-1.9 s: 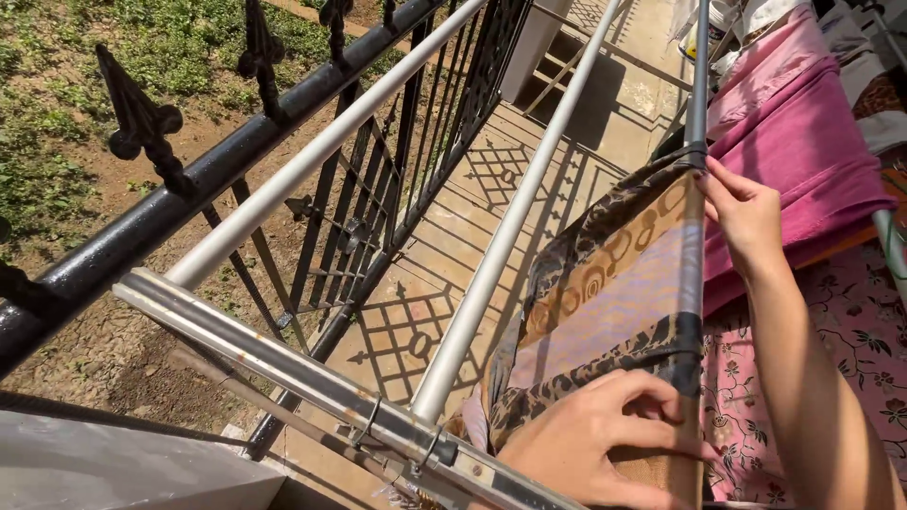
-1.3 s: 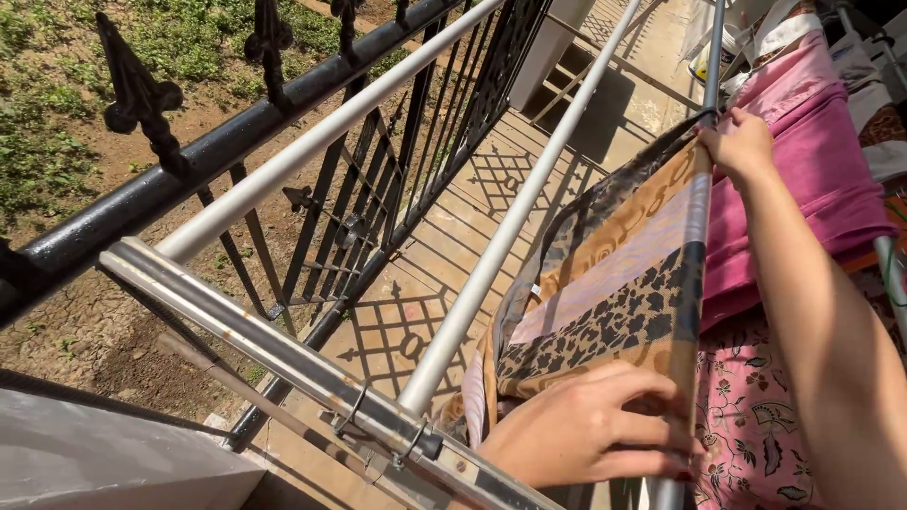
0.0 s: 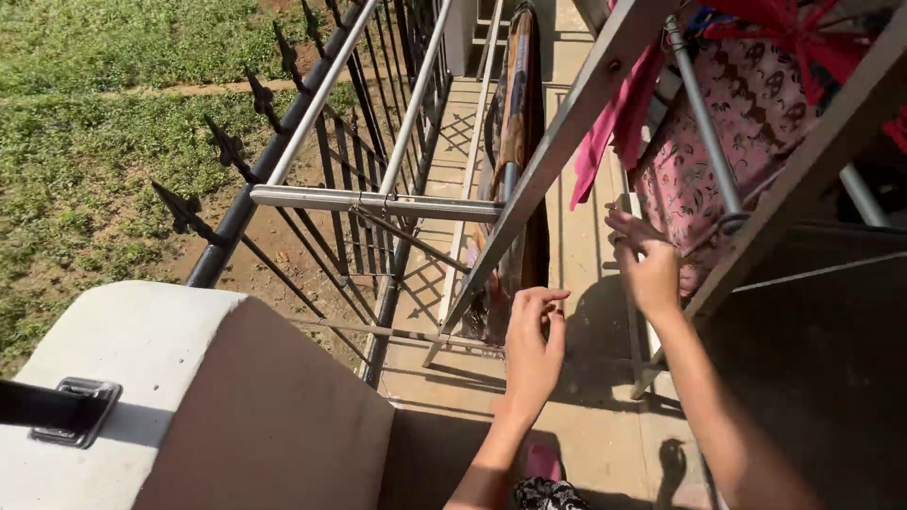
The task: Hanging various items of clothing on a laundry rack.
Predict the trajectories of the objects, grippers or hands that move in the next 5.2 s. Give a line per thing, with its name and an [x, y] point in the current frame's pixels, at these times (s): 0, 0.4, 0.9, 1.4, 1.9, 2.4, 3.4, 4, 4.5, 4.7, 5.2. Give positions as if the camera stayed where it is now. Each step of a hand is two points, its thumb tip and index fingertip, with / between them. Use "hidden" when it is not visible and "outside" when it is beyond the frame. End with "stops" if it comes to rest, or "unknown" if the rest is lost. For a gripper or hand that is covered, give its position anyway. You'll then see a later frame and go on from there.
red spoked hanger with small garments: [794, 35] [794, 35] [794, 35] [794, 35] [794, 35] [794, 35] outside outside outside outside outside
left hand: [557, 313]/[562, 294] outside outside outside outside outside outside outside outside outside outside
right hand: [623, 237]/[618, 226] outside outside outside outside outside outside outside outside outside outside

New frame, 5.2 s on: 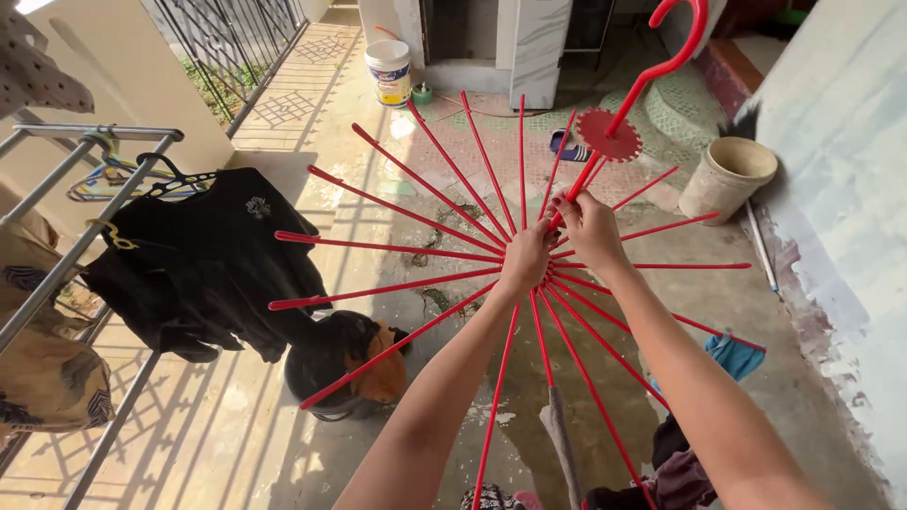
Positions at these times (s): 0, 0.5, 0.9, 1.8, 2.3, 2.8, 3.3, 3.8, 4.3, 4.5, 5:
red spoked hanger with small garments: [533, 262] [459, 134] [427, 58] outside outside outside outside outside outside outside outside
left hand: [552, 228]/[553, 227] [467, 98]/[465, 102] [428, 26]/[427, 31] outside outside outside outside outside outside outside outside
right hand: [557, 196]/[558, 195] [490, 161]/[466, 128] [446, 72]/[430, 41] outside outside outside outside outside outside outside outside

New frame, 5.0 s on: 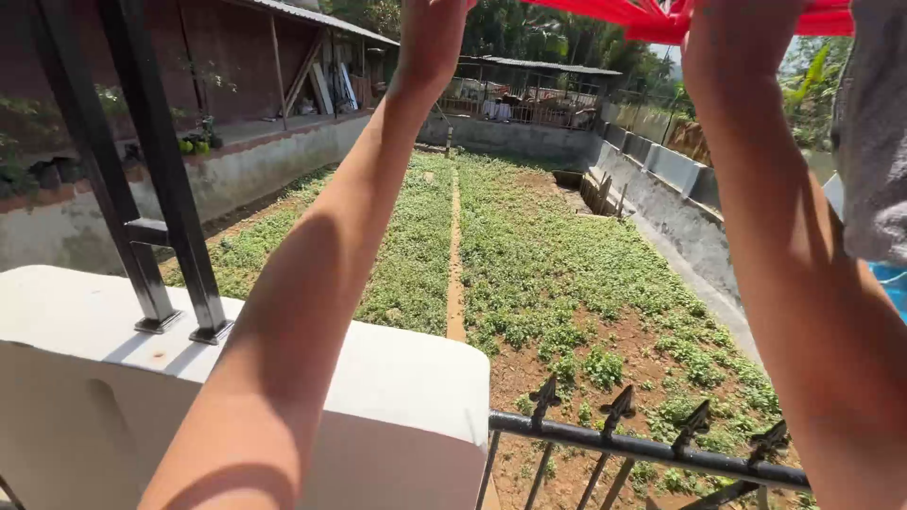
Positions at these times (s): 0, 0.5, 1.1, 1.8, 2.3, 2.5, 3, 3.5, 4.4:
left hand: outside/[488, 2] outside unknown
right hand: [695, 49]/[709, 31] outside unknown

